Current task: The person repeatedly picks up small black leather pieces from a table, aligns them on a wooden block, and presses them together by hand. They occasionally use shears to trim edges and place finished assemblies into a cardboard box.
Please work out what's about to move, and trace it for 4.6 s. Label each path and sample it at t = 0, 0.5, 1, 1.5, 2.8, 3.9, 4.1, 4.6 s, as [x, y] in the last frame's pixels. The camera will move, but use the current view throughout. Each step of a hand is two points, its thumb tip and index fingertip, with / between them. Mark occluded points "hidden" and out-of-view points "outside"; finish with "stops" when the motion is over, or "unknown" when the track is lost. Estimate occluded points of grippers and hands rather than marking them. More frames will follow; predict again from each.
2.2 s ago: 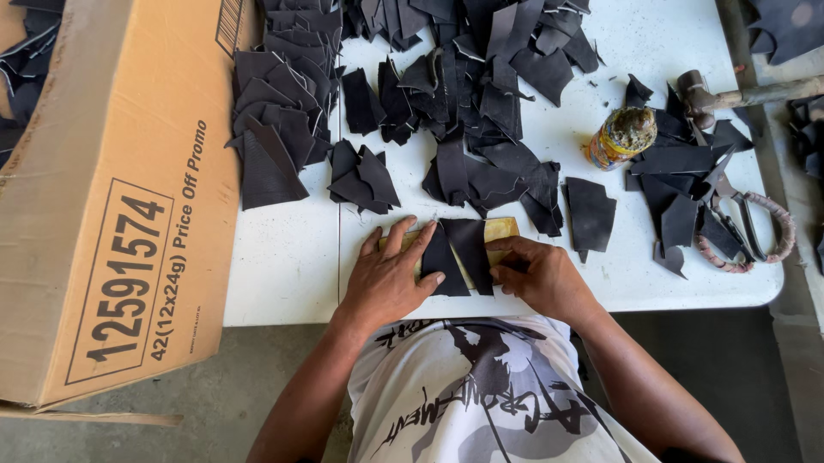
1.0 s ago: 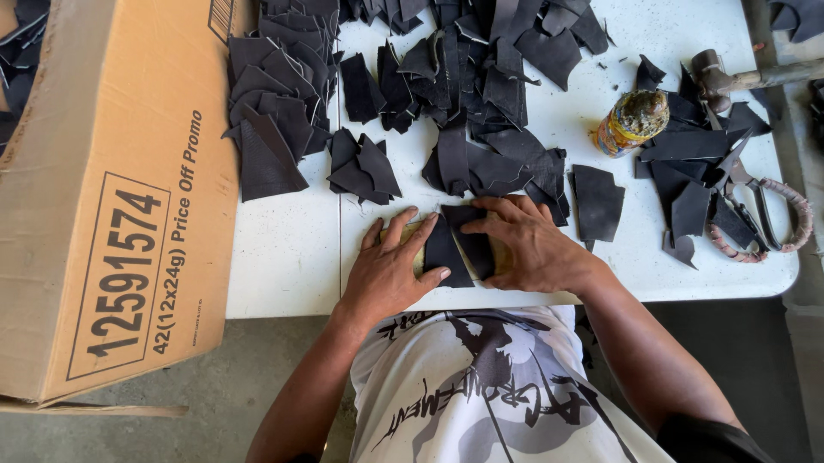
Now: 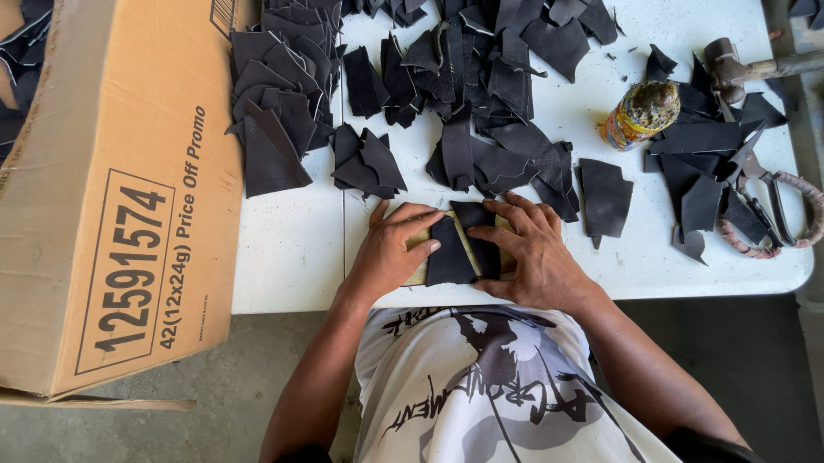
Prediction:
left hand: [436, 246]/[441, 216] [435, 247]/[439, 225] [441, 257]/[440, 214] [452, 268]/[436, 213] stops
right hand: [477, 290]/[472, 233] [475, 292]/[473, 235] [477, 289]/[474, 234] [482, 296]/[477, 225] [494, 290]/[485, 236] [499, 284]/[499, 269] [493, 285]/[497, 270] [507, 232]/[509, 209]

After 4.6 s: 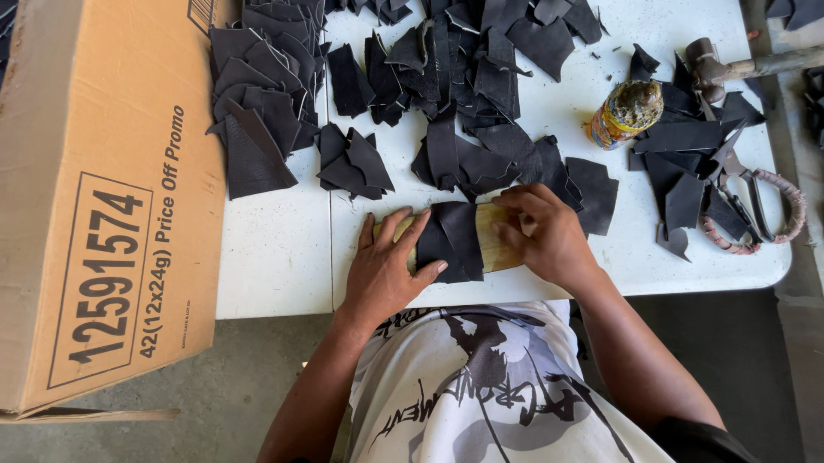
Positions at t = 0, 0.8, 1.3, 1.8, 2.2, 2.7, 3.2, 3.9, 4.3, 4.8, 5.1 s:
black leather piece, tapered: [436, 248] [452, 261] [433, 218] [428, 195] [423, 188] [427, 189] [430, 214] [429, 214] [438, 214] [444, 243] [440, 246]
black leather piece, flared: [460, 235] [484, 234] [490, 180] [489, 169] [465, 165] [467, 171] [463, 207] [467, 201] [472, 216] [479, 224] [478, 242]
left hand: [443, 268]/[423, 212] [448, 223]/[449, 218] [422, 233]/[442, 188] [453, 234]/[439, 178] [451, 228]/[432, 168] [453, 226]/[431, 176] [442, 237]/[442, 213] [446, 222]/[444, 197] [449, 227]/[447, 191] [453, 237]/[450, 219] [450, 225]/[441, 210]
right hand: [500, 230]/[501, 206] [480, 214]/[474, 205] [486, 200]/[488, 168] [469, 221]/[477, 167] [475, 224]/[476, 176] [468, 230]/[479, 190] [467, 250]/[464, 205] [465, 225]/[474, 222] [461, 232]/[458, 223] [479, 224]/[479, 213] [479, 226]/[488, 217]

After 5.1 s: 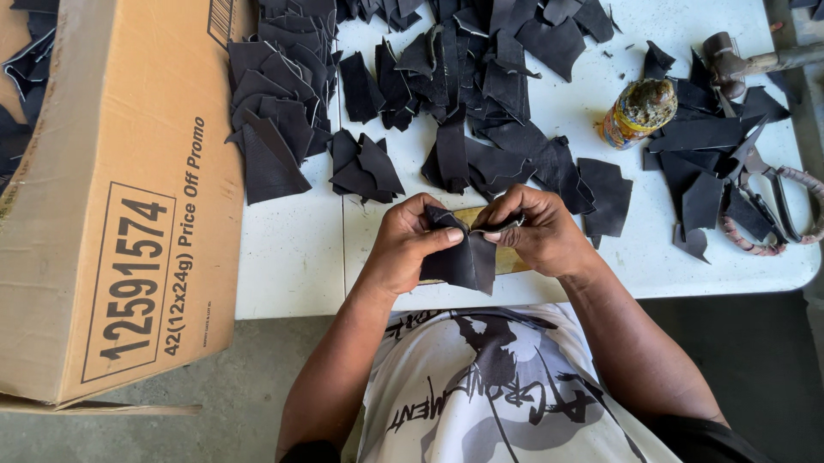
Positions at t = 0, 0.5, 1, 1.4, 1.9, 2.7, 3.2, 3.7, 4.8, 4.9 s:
black leather piece, tapered: [448, 253] [451, 251] [459, 261] [450, 266] [455, 270] [449, 266] [459, 270] [450, 248] stops
black leather piece, flared: [485, 250] [487, 238] [495, 254] [488, 255] [488, 261] [483, 259] [481, 263] [476, 235] [471, 240] [469, 239]
left hand: [457, 233]/[448, 218] [460, 232]/[454, 200] [471, 246]/[471, 224] [463, 237]/[463, 238] [467, 237]/[467, 234] [458, 221]/[457, 227] [457, 228]/[458, 234] [442, 218]/[441, 205] [442, 276]/[438, 226] [443, 272]/[441, 223]
right hand: [486, 233]/[495, 224] [479, 233]/[485, 223] [489, 236]/[488, 224] [483, 235]/[484, 224] [478, 239]/[485, 230] [477, 226]/[475, 220] [468, 237]/[479, 233] [508, 260]/[498, 238] [487, 273]/[479, 225] [485, 272]/[477, 224]

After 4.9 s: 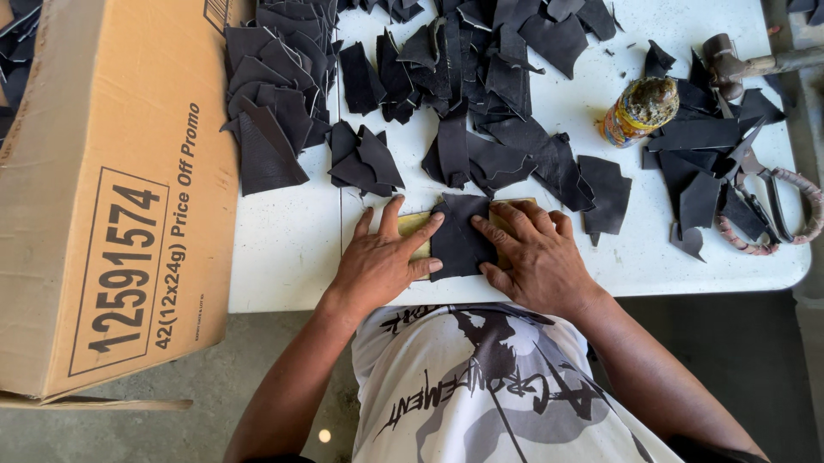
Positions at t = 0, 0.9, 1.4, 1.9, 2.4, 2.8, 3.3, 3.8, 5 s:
black leather piece, tapered: [445, 243] [269, 158] [263, 160] stops
black leather piece, flared: [470, 233] [288, 146] [283, 149] stops
black leather piece, narrow and pointed: [379, 161] [379, 161] [379, 161] [383, 172] [375, 173] [386, 192] [459, 225] [450, 242] [450, 240]
black leather piece, broad triangle: hidden hidden hidden hidden [366, 167] [375, 179] [428, 194] [351, 151] [351, 151]
left hand: [440, 266]/[440, 217] [254, 140]/[241, 123] [286, 148]/[275, 128] [383, 155]/[369, 148] [384, 178]/[385, 168] [395, 198]/[393, 167] [428, 195]/[426, 178] [448, 215]/[443, 208] [446, 219]/[423, 180]
right hand: [484, 267]/[477, 218] [477, 268]/[481, 207] [489, 262]/[490, 237] [495, 264]/[492, 246] [415, 199]/[404, 135] [407, 209]/[385, 196] [459, 220]/[458, 201] [485, 265]/[479, 250] [480, 289]/[469, 268]

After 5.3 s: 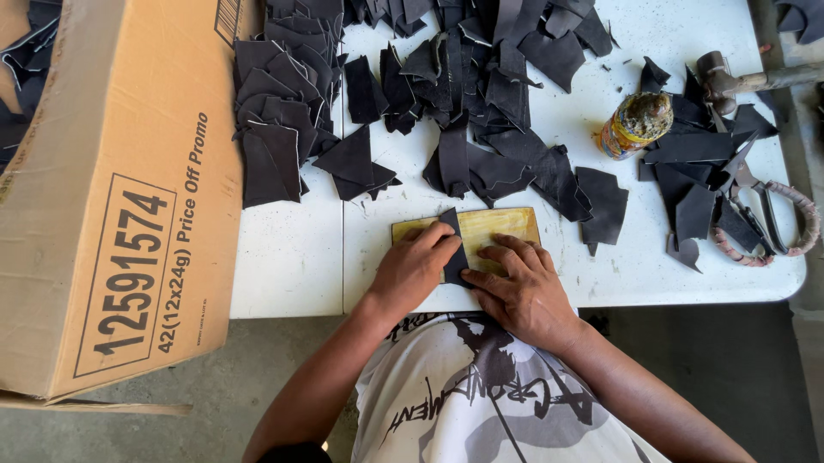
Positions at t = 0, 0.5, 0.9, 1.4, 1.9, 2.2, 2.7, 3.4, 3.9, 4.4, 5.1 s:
black leather piece, wide four-sided: [601, 206] [601, 206] [601, 206] [601, 206] [601, 206] [601, 206] [601, 206] [637, 201] [609, 268] [610, 218] [488, 234]
black leather piece, long triangle: hidden hidden hidden hidden hidden hidden hidden [629, 235] [603, 219] stops
left hand: [445, 248]/[456, 237] [446, 268]/[448, 251] [443, 271]/[452, 252] [426, 257]/[451, 249] [435, 265]/[450, 249] [434, 269]/[447, 249] [436, 270]/[449, 246] [437, 270]/[449, 246] [437, 270]/[447, 245] [443, 260]/[443, 245] [450, 270]/[444, 246]
right hand: [477, 297]/[465, 274] [546, 255]/[541, 247] [517, 293]/[503, 278] [514, 290]/[501, 273] [560, 188]/[559, 169] [621, 176]/[618, 157] [665, 193]/[663, 177] [634, 214]/[655, 174] [602, 280]/[586, 257] [625, 228]/[612, 214] [504, 235]/[512, 211]

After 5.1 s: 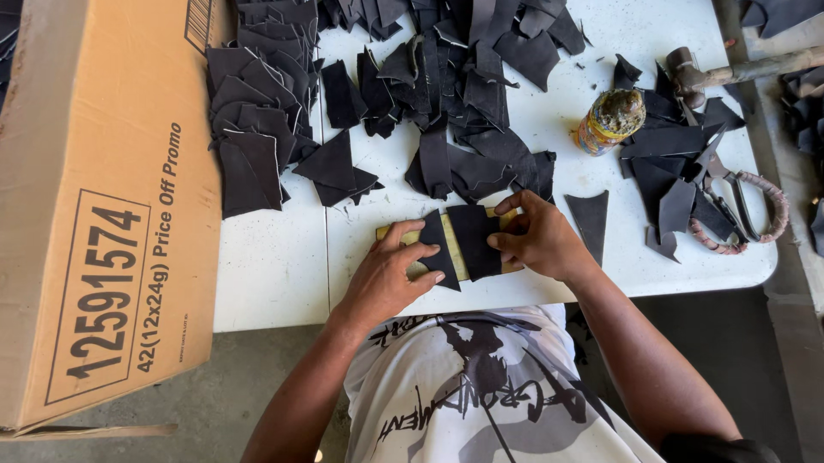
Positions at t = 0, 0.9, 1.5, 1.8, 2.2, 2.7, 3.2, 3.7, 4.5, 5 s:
left hand: [441, 278]/[433, 253] [441, 279]/[432, 254] [441, 279]/[433, 255] [442, 279]/[433, 254] [442, 279]/[434, 254] [440, 277]/[432, 253] [440, 278]/[436, 251] [404, 254]/[433, 252] [407, 257]/[433, 254] [410, 258]/[433, 252]
right hand: [493, 240]/[499, 216] [487, 238]/[496, 213] [481, 244]/[493, 219] [481, 243]/[493, 218] [476, 251]/[486, 213] [510, 289]/[479, 263] [483, 286]/[473, 265] [503, 291]/[474, 275] stops

